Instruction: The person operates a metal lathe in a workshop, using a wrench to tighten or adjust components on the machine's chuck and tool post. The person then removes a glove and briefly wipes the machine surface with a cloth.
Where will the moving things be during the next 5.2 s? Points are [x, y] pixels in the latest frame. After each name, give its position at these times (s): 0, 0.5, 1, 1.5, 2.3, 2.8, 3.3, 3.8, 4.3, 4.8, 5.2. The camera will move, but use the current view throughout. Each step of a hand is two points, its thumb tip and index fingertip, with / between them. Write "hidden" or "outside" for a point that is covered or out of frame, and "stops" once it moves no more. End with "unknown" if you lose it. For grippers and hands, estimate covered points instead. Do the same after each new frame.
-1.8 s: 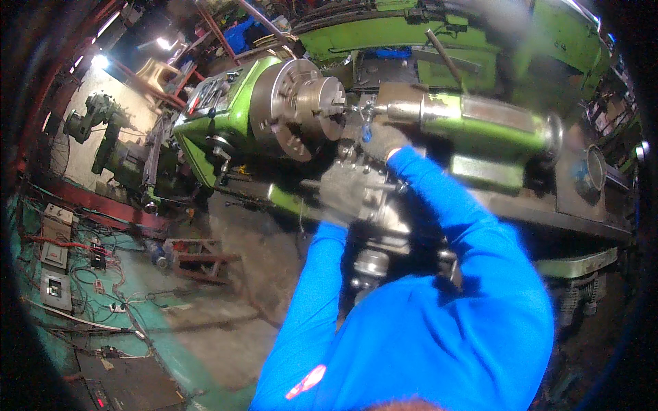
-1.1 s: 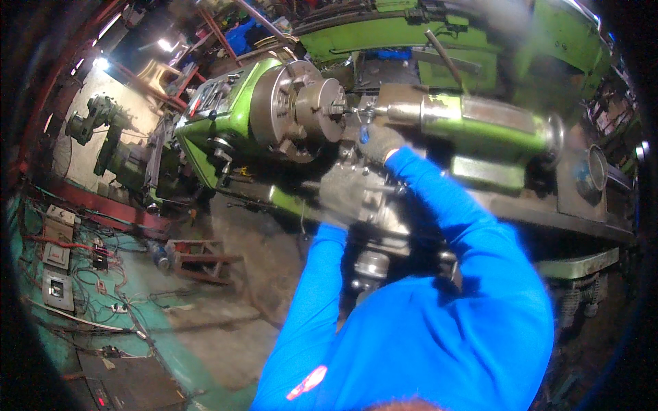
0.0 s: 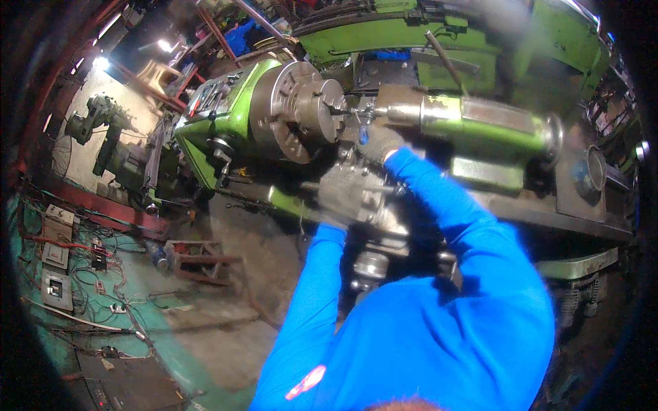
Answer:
blue air blow gun: [364, 135] [365, 135] [365, 136] [361, 136] [370, 135] [363, 135] [365, 135] [370, 135] [395, 120] [397, 139] [372, 183]
right hand: [359, 138]/[368, 138] [363, 140]/[371, 138] [361, 143]/[370, 137] [357, 138]/[368, 138] [368, 141]/[377, 137] [358, 144]/[368, 136] [362, 141]/[370, 136] [366, 143]/[377, 136] [384, 122]/[393, 118] [380, 144]/[396, 125] [415, 217]/[436, 198]

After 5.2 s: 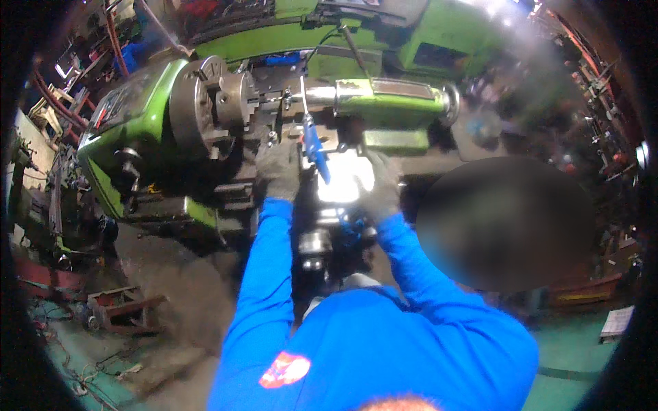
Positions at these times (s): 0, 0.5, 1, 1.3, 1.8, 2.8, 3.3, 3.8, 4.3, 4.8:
thin bent spindle control lever: [221, 236] [221, 236] [221, 236] [221, 236] [221, 236] [221, 236] [221, 236] [222, 233] [226, 227] [195, 214]
left hand: [296, 145]/[296, 145] [270, 161]/[268, 155] [261, 181]/[255, 177] [259, 177]/[253, 175] [264, 174]/[256, 174] [277, 231]/[265, 228] [263, 292]/[259, 297] [238, 243]/[239, 253] [243, 238]/[245, 244] [211, 210]/[208, 209]
right hand: [353, 175]/[369, 154] [439, 184]/[450, 177] [449, 118]/[454, 111] [449, 107]/[454, 103] [435, 104]/[438, 101] [394, 172]/[393, 162] [262, 140]/[257, 126] [295, 135]/[297, 123] [311, 138]/[318, 131] [298, 142]/[304, 136]

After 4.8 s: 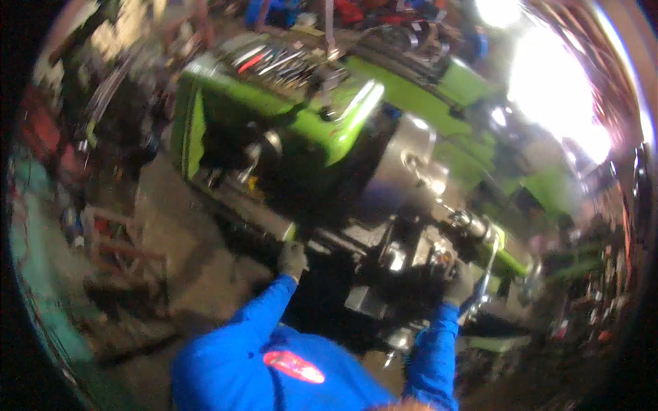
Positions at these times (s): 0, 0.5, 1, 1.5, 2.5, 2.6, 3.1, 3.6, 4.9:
grey work glove with yellow cuff: hidden hidden hidden hidden hidden [430, 384] [425, 380] [453, 389] [502, 368]
metal gear lever with black grip: [314, 88] [306, 89] [286, 85] [303, 89] [303, 89] [303, 89] hidden hidden hidden
thin bent spindle control lever: [291, 247] [303, 276] [303, 276] hidden hidden hidden hidden hidden hidden
left hand: [300, 245]/[294, 238] [328, 108]/[318, 94] [278, 92]/[271, 87] [313, 254]/[317, 256] [430, 370]/[432, 351] [420, 387]/[431, 375] [429, 369]/[434, 373] [451, 376]/[457, 381] [488, 359]/[483, 356]
right hand: [448, 261]/[453, 258] [443, 254]/[445, 260] [439, 254]/[443, 258] [439, 254]/[444, 258] [440, 372]/[439, 371] [446, 380]/[446, 380] [417, 383]/[418, 377] [452, 386]/[447, 385] [499, 375]/[494, 371]

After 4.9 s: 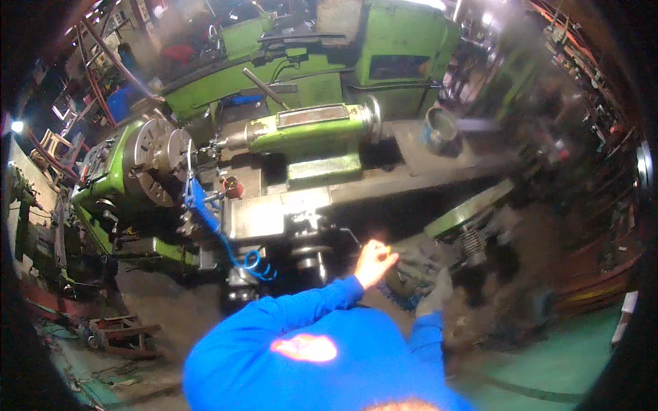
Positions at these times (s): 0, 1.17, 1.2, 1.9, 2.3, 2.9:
grey work glove with yellow cuff: [416, 259] [330, 113] stops
left hand: [397, 255]/[392, 254] [372, 213]/[369, 208] [376, 218]/[374, 215] [360, 209]/[351, 213] [363, 211]/[368, 225] [369, 212]/[365, 216]
right hand: [447, 266]/[437, 263] [382, 218]/[385, 204] [374, 219]/[377, 204] [364, 218]/[364, 215] [380, 218]/[368, 217] [390, 212]/[376, 213]

